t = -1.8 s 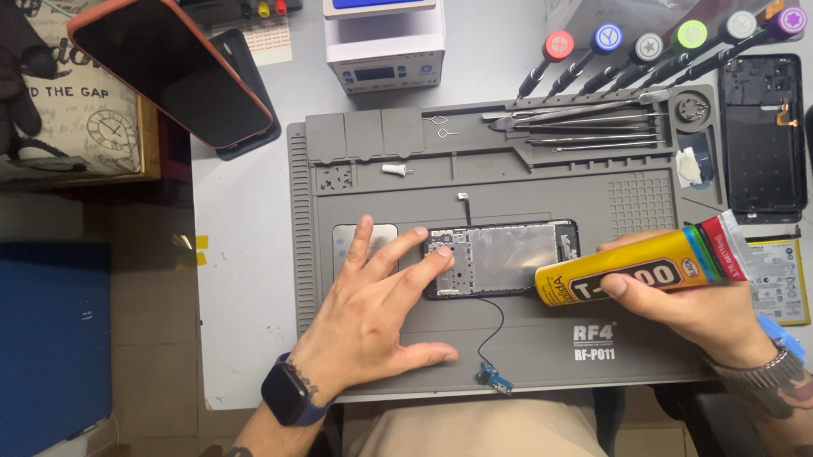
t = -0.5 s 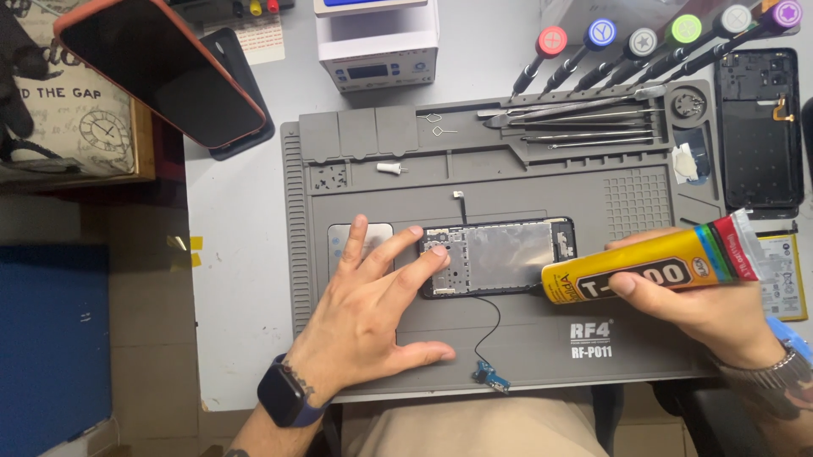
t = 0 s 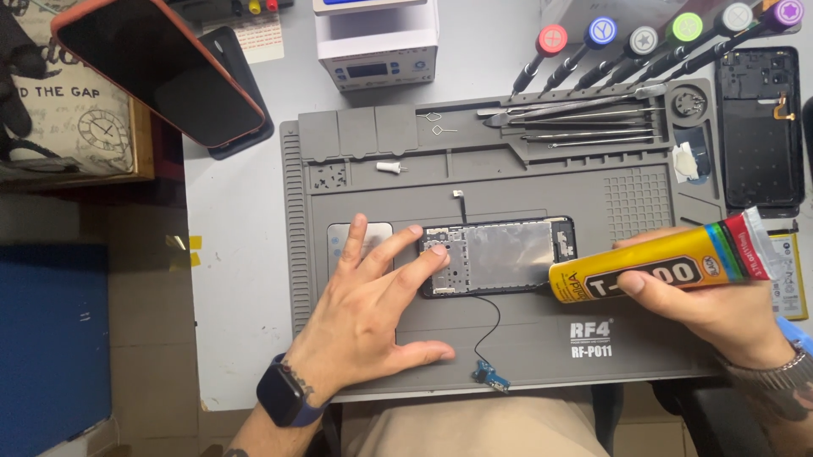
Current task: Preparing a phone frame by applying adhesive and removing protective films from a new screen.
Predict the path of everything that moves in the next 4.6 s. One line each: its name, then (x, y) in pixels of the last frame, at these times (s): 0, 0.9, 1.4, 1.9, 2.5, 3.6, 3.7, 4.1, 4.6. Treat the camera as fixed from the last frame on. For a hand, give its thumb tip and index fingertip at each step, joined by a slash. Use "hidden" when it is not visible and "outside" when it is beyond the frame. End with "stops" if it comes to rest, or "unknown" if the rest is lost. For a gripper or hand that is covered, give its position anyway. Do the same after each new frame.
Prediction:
yellow adhesive tube: (658, 264) (661, 264) (672, 265) (680, 265) (689, 267) (705, 269) (707, 270) (713, 268) (717, 266)
right hand: (623, 278)/(622, 252) (625, 278)/(624, 252) (635, 279)/(633, 251) (642, 278)/(642, 251) (651, 278)/(647, 250) (669, 276)/(666, 252) (670, 278)/(670, 252) (675, 277)/(676, 251) (679, 275)/(680, 245)

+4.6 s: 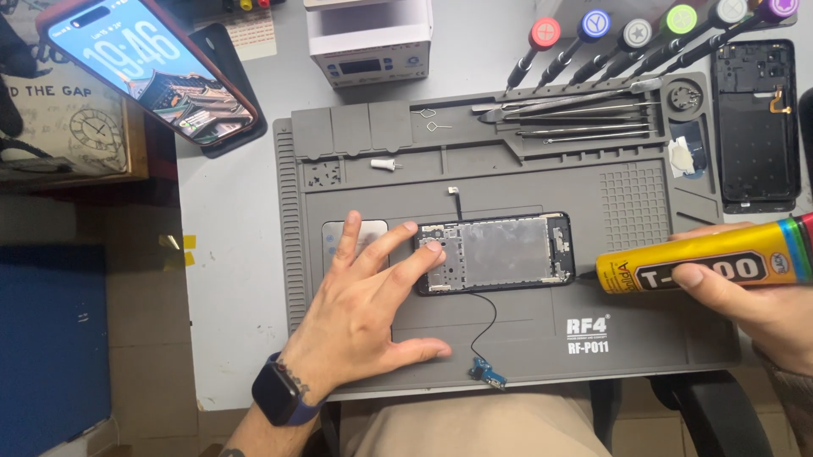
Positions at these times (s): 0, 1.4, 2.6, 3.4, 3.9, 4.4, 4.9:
yellow adhesive tube: (714, 260) (314, 277) (349, 183) (392, 188) (402, 190) stops
small white tube cap: (382, 164) (382, 164) hidden (482, 141) (491, 168) (492, 174) (496, 172)
left hand: (451, 347)/(436, 254) (289, 259)/(328, 234) (383, 181)/(357, 160) (431, 185)/(400, 177) (445, 191)/(406, 180) stops
right hand: (676, 270)/(677, 240) (415, 180)/(403, 159) (435, 169)/(425, 176) (501, 140)/(502, 111) (503, 164)/(516, 145) (501, 170)/(515, 150) (505, 168)/(519, 151)

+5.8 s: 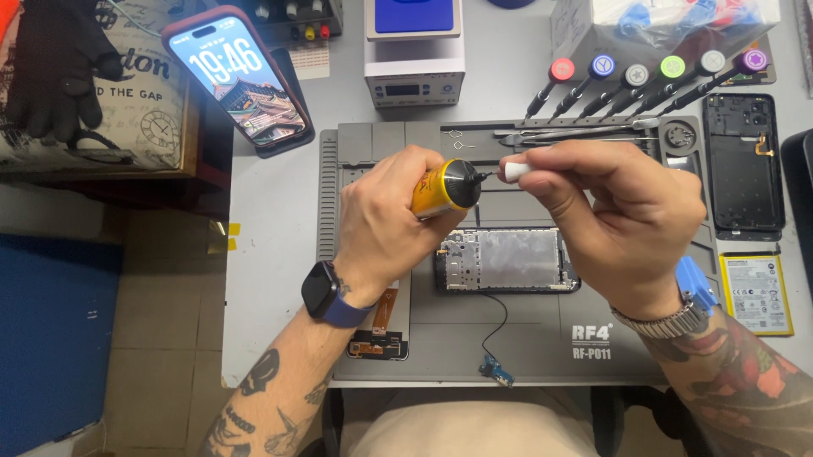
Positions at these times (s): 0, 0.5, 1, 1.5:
yellow adhesive tube: (437, 190) (437, 190) (438, 191) (437, 218)
small white tube cap: (517, 171) (518, 171) (517, 171) (512, 221)
left hand: (469, 195)/(439, 181) (469, 196)/(438, 182) (470, 195)/(440, 183) (413, 207)/(428, 199)
right hand: (526, 169)/(536, 156) (526, 170)/(538, 156) (525, 170)/(537, 157) (517, 238)/(523, 212)

